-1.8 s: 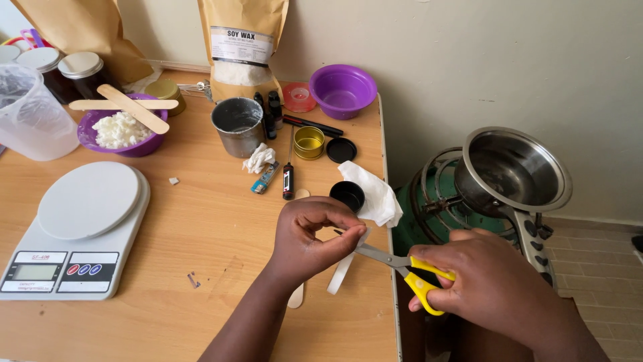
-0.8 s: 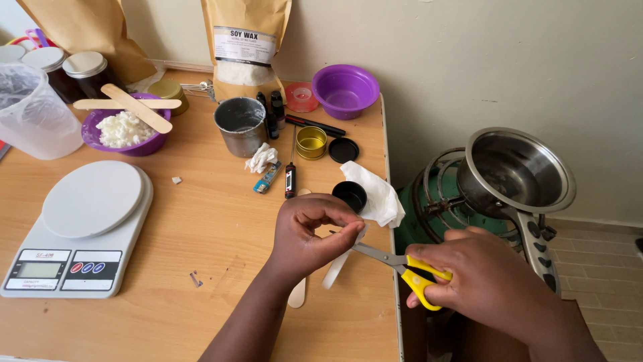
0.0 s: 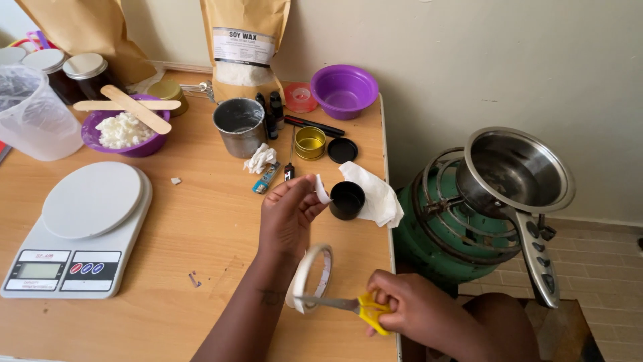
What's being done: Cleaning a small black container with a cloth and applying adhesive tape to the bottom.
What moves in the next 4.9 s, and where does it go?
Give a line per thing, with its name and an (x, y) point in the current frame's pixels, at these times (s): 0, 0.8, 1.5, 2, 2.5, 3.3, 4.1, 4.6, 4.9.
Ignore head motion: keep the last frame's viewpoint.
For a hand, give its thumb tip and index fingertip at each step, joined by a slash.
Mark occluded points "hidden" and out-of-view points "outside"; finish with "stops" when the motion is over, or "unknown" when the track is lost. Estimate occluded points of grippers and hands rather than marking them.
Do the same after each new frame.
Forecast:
yellow-handled scissors: (356, 306) (352, 340) (342, 333) stops
roll of white tape: (309, 279) (327, 271) stops
small black container: (347, 200) (347, 200) (347, 200) (347, 200) (347, 200) (347, 200) (365, 204) (380, 213) (381, 214)
short strip of white tape: (321, 189) (293, 176) (357, 216) (357, 219) (358, 222) (364, 234) (421, 199) (404, 209) (400, 212)
left hand: (308, 179)/(315, 179) (278, 165)/(282, 165) (351, 202)/(355, 205) (357, 207)/(357, 213) (355, 208)/(357, 211) (353, 214)/(358, 215) (355, 211)/(356, 213) (367, 224)/(370, 217) (368, 226)/(370, 219)
right hand: (374, 322)/(372, 308) (373, 347)/(387, 348) (376, 226)/(368, 215) (364, 222)/(359, 215) (368, 226)/(363, 220) (372, 235)/(366, 231) (424, 213)/(429, 203) (400, 221)/(400, 215) (395, 224)/(397, 218)

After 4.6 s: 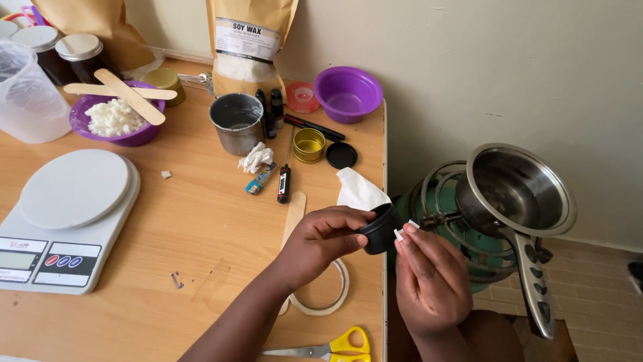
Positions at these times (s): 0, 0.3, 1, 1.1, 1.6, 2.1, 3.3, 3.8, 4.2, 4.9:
small black container: (380, 229) (380, 231) (390, 243) (389, 243) (392, 245) (385, 241) (385, 244) (385, 243) (383, 243) (380, 237)
short strip of white tape: (406, 229) (401, 231) (404, 258) (404, 260) (408, 257) (400, 254) (401, 257) (402, 258) (399, 255) (398, 249)
left hand: (365, 240)/(368, 233) (366, 242)/(369, 235) (372, 259)/(375, 257) (373, 262)/(374, 257) (375, 264)/(376, 260) (366, 257)/(368, 254) (365, 259)/(369, 257) (365, 259)/(369, 259) (365, 257)/(369, 257) (364, 253)/(368, 250)
right hand: (401, 241)/(402, 236) (395, 244)/(398, 238) (397, 269)/(405, 264) (397, 271)/(403, 267) (402, 271)/(408, 264) (394, 270)/(401, 261) (394, 271)/(401, 263) (394, 273)/(401, 264) (394, 271)/(399, 262) (398, 269)/(399, 253)

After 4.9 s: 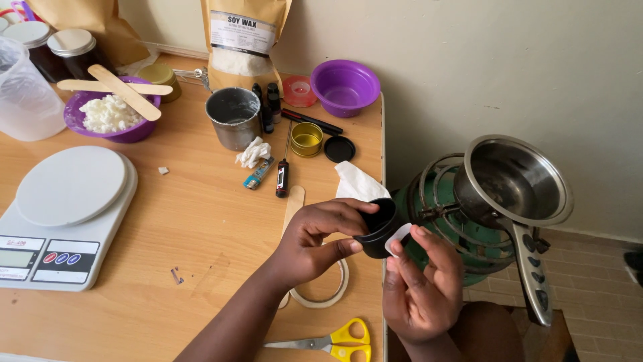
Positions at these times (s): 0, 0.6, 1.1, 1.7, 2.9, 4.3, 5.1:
small black container: (379, 228) (381, 227) (385, 229) (383, 237) (368, 231) (310, 185) (310, 185)
short strip of white tape: (397, 239) (394, 237) (396, 240) (384, 244) (401, 233) (374, 247) hidden
left hand: (364, 244)/(367, 242) (365, 244)/(370, 240) (367, 247)/(372, 242) (359, 231)/(368, 217) (360, 233)/(376, 220) (376, 247)/(378, 238) (347, 228)/(351, 231)
right hand: (397, 260)/(398, 244) (390, 267)/(391, 239) (380, 250)/(408, 220) (363, 253)/(410, 230) (409, 240)/(408, 234) (383, 249)/(381, 239) (373, 258)/(371, 263)

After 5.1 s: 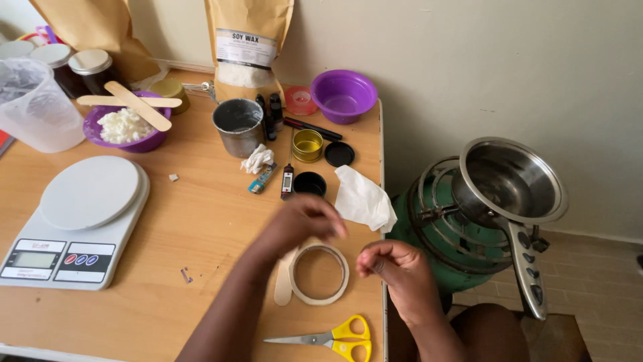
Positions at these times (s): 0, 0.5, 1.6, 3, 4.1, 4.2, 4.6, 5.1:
roll of white tape: (318, 274) (318, 274) (318, 274) (318, 274) (353, 261) (366, 256) (364, 234) (364, 239)
short strip of white tape: hidden hidden (364, 162) (349, 167) stops
left hand: (341, 228)/(344, 231) (207, 171)/(204, 162) (305, 196)/(313, 180) (271, 183)/(279, 170) (348, 228)/(354, 229) (359, 265)/(366, 259) (374, 269)/(375, 260) (373, 275)/(366, 276)
right hand: (365, 256)/(364, 260) (367, 246)/(366, 245) (367, 164)/(368, 160) (357, 172)/(360, 165) (375, 248)/(377, 242) (386, 244)/(390, 237) (394, 243)/(383, 224) (390, 243)/(388, 242)

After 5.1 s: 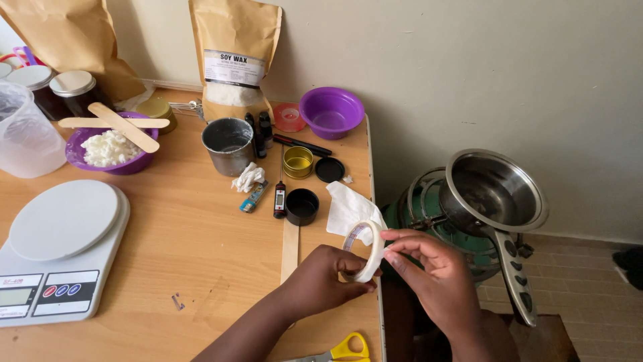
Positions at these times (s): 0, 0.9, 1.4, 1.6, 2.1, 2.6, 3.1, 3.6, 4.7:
yellow-handled scissors: (336, 353) (336, 353) (336, 353) (336, 353) (336, 353) (332, 361) (336, 355) outside (393, 287)
roll of white tape: (363, 251) (355, 260) (346, 272) (348, 264) (342, 273) (335, 267) (339, 275) (341, 282) (327, 295)
small piece of white tape: hidden hidden hidden hidden (350, 236) (337, 227) (339, 228) (343, 232) (349, 242)
left hand: (373, 287)/(367, 288) (373, 317)/(343, 293) (372, 269)/(369, 257) (361, 258)/(362, 250) (355, 244)/(352, 244) (345, 233)/(339, 239) (344, 236)/(338, 233) (348, 240)/(347, 237) (353, 250)/(349, 246)
right hand: (390, 255)/(388, 254) (388, 247)/(387, 246) (364, 250)/(361, 251) (361, 249)/(361, 251) (362, 271)/(365, 237) outside/(349, 352) outside/(350, 347) outside/(373, 354) (402, 327)/(403, 281)

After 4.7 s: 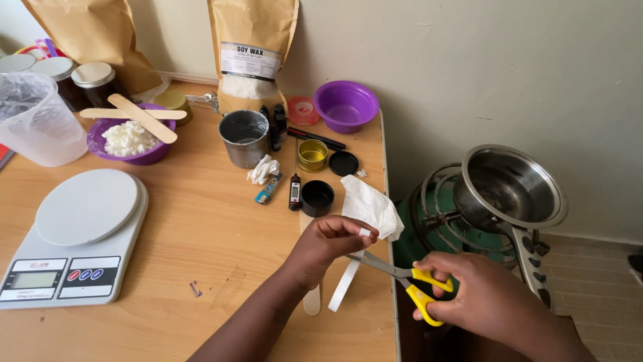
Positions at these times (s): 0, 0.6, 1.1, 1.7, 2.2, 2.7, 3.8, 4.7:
yellow-handled scissors: (408, 279) (402, 272) (405, 271) (365, 285) (348, 314) (337, 316) stops
roll of white tape: (345, 284) (341, 271) (347, 260) (326, 264) (314, 263) stops
small piece of white tape: (365, 232) (361, 228) (359, 224) (323, 195) (310, 185) (342, 205) (359, 233) (357, 235)
left hand: (369, 240)/(364, 237) (366, 236)/(364, 233) (365, 232)/(361, 229) (325, 206)/(323, 203) (315, 191)/(316, 187) (346, 212)/(348, 211) (363, 243)/(347, 229) (357, 241)/(357, 231)
right hand: (416, 319)/(417, 273) (411, 306)/(410, 268) (418, 300)/(416, 269) (371, 322)/(368, 276) (374, 337)/(381, 337) (378, 246)/(373, 231) (376, 237)/(361, 230) (377, 229)/(373, 222)

